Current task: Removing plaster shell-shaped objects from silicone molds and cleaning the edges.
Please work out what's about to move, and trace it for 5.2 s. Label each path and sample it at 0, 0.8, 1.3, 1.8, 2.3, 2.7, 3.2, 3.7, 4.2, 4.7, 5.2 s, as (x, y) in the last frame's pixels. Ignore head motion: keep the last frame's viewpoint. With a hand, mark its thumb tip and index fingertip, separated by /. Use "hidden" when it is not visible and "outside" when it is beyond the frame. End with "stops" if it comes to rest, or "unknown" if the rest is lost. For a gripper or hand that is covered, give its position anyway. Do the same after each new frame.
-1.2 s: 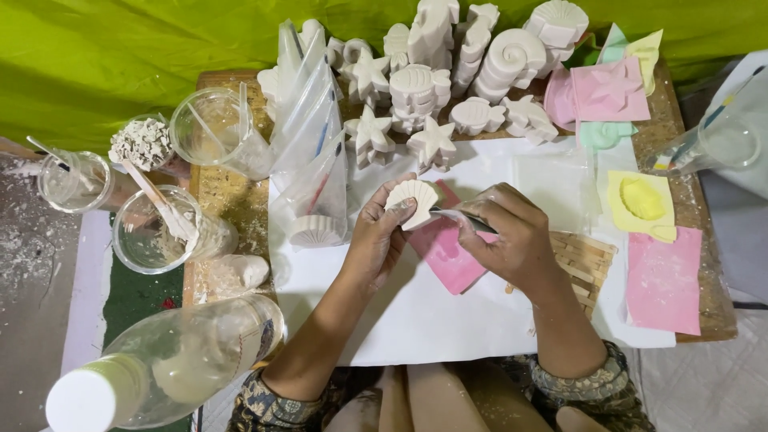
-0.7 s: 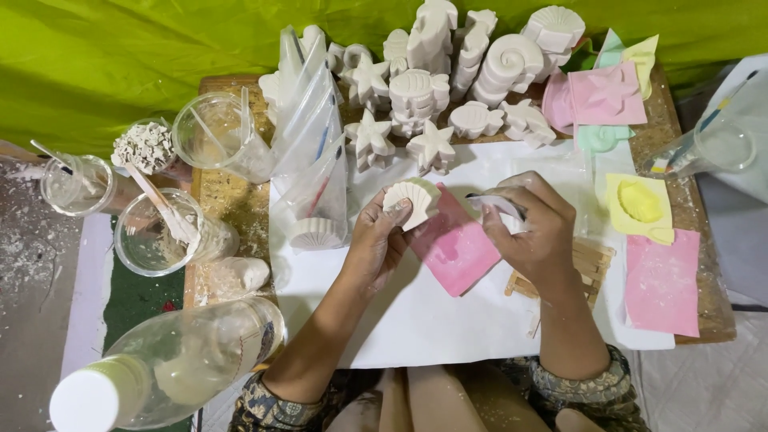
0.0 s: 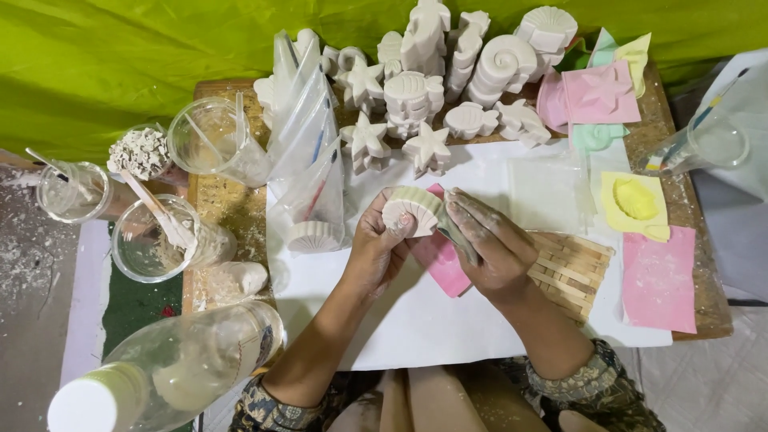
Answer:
white plaster scallop shell: (413, 210) (417, 215) (418, 217) (418, 218) (420, 221) (419, 221) (415, 220) (420, 222) (423, 224) (415, 219) (414, 220)
gray sandpaper piece: (456, 229) (467, 224) (467, 224) (465, 222) (468, 214) (461, 221) (455, 233) (471, 223) (469, 206) (463, 223) (462, 213)
left hand: (410, 212)/(412, 196) (413, 222)/(414, 202) (418, 224)/(417, 202) (422, 225)/(418, 203) (426, 229)/(420, 204) (426, 229)/(419, 200) (424, 230)/(410, 202) (426, 230)/(412, 202) (431, 232)/(418, 202) (425, 227)/(415, 197) (422, 224)/(410, 207)
right hand: (445, 216)/(445, 210) (462, 207)/(451, 199) (465, 206)/(453, 199) (465, 209)/(451, 199) (466, 200)/(455, 192) (458, 206)/(447, 196) (452, 218)/(437, 212) (468, 206)/(456, 198) (469, 195)/(456, 186) (457, 216)/(450, 211) (460, 203)/(454, 194)

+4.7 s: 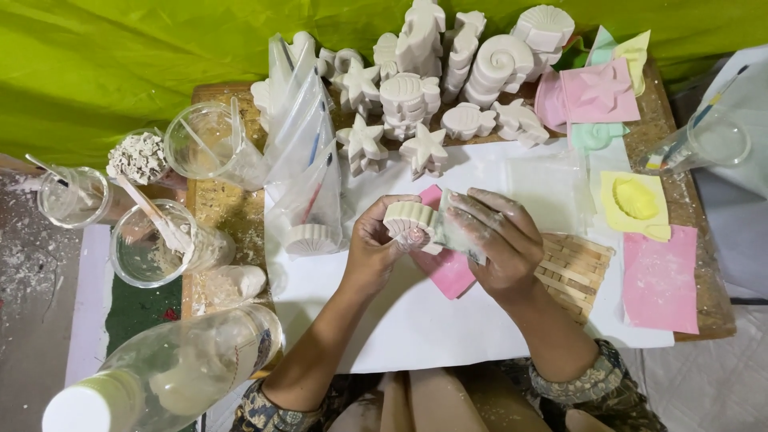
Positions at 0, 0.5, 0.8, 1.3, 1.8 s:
left hand: (422, 231)/(412, 201) (419, 228)/(407, 211) (421, 230)/(409, 209) (423, 229)/(411, 206) (425, 223)/(415, 183)
right hand: (452, 221)/(446, 215) (455, 208)/(450, 198) (441, 238)/(440, 227) (450, 232)/(449, 215) (444, 233)/(442, 225)

